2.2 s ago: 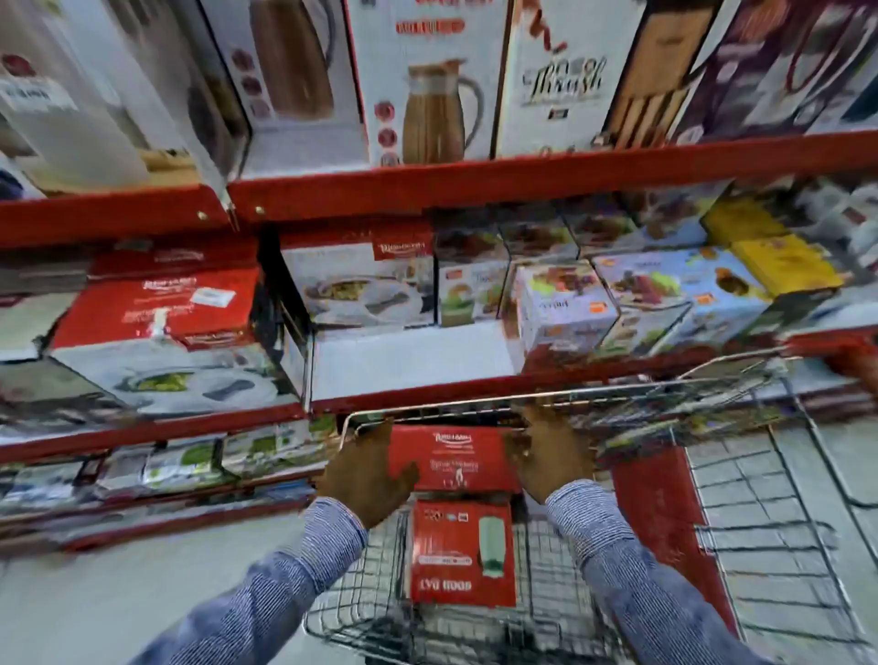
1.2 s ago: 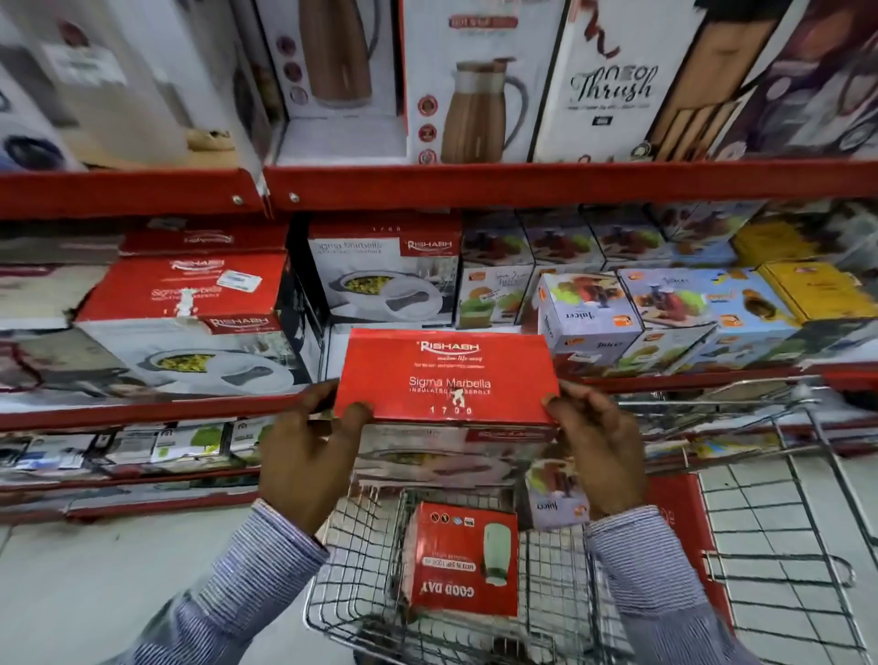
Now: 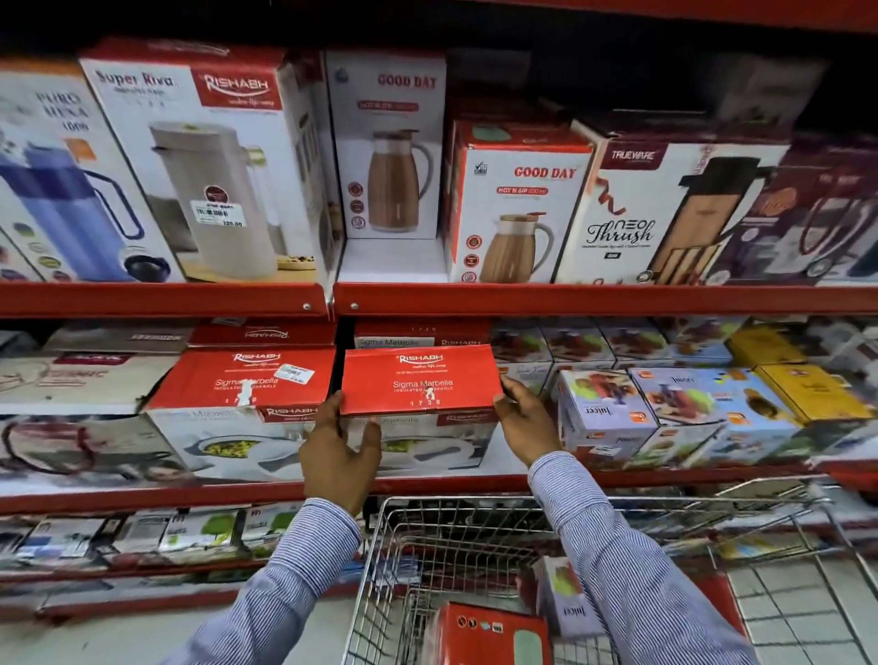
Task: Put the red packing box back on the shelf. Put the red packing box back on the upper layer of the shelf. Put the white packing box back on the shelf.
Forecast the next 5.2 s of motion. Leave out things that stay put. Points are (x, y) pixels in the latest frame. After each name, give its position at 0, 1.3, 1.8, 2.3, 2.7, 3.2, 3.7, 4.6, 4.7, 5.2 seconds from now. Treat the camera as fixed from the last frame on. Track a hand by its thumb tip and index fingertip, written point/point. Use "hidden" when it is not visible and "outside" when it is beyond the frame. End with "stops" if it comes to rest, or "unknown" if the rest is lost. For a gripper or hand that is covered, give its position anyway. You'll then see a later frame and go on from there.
red-topped Good Day jug box: (491, 639) (503, 649) (524, 508) (437, 250) (384, 151) (393, 169) (396, 195) (364, 208) stops
left hand: (374, 426)/(338, 396) (478, 652)/(466, 645) (477, 496)/(446, 460) (317, 148)/(288, 68) (248, 57)/outside (300, 139)/(275, 72) (355, 130)/(294, 58) (508, 450)/(512, 376) (527, 498)/(528, 428) (589, 621)/(572, 561)
right hand: (498, 393)/(494, 374) (541, 616)/(536, 627) (606, 475)/(612, 443) (609, 140)/(602, 99) (514, 45)/outside (465, 132)/(482, 75) (442, 99)/(464, 74) (586, 429)/(591, 370) (616, 481)/(617, 429) (667, 633)/(657, 601)

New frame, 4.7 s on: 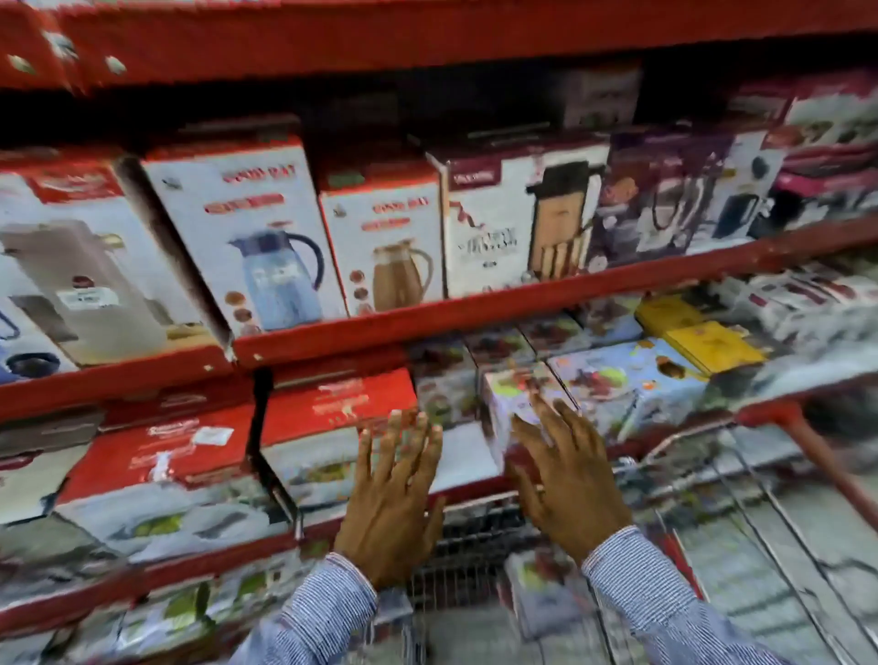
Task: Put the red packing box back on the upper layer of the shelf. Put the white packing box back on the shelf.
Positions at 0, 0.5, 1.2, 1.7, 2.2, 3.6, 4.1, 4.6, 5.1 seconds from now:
small white juicer box: (545, 590) (545, 590) (551, 581) (503, 521) (474, 433) (462, 409) (459, 407) (454, 406) (379, 448)
left hand: (442, 505)/(435, 438) (541, 609)/(521, 554) (546, 594)/(539, 595) (477, 517)/(457, 518) (442, 465)/(433, 446) (436, 438)/(428, 436) (441, 429)/(429, 431) (439, 431)/(430, 431) (299, 488)/(281, 483)
right hand: (521, 470)/(518, 421) (616, 601)/(606, 572) (579, 584)/(567, 578) (533, 504)/(534, 504) (512, 437)/(511, 426) (486, 415)/(485, 382) (486, 436)/(471, 368) (484, 437)/(470, 369) (406, 448)/(425, 403)

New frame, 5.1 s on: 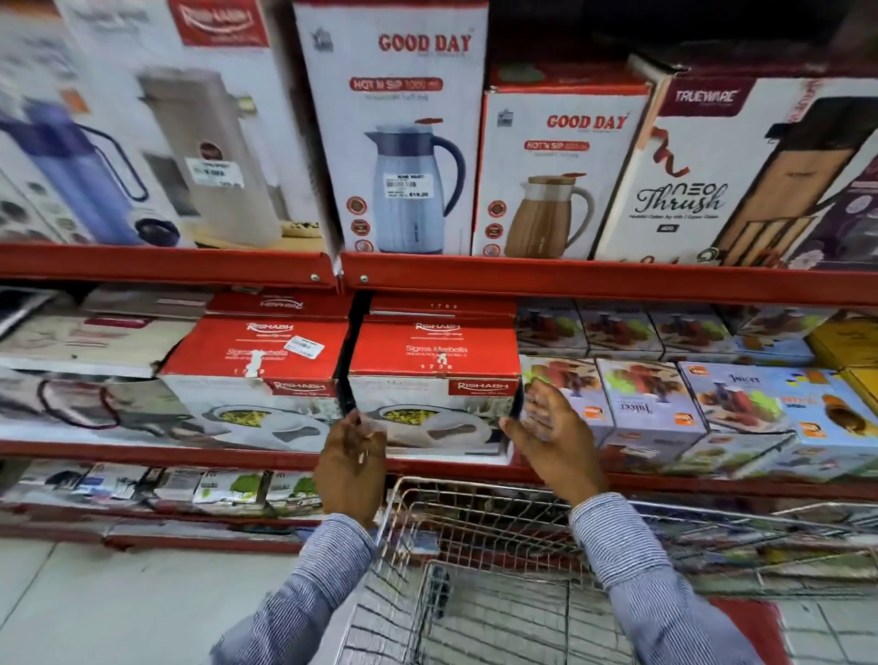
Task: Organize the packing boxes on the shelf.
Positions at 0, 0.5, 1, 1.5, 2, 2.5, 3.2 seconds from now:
left hand: (380, 428)/(362, 416) (382, 431)/(354, 405) (381, 439)/(359, 410) (336, 387)/(339, 376) (355, 236)/(326, 203) (355, 219)/(343, 201) (342, 211)/(333, 198)
right hand: (501, 423)/(530, 378) (512, 434)/(520, 389) (516, 450)/(526, 402) (527, 386)/(533, 347) (453, 155)/(496, 92) (452, 128)/(484, 71) (449, 132)/(481, 75)

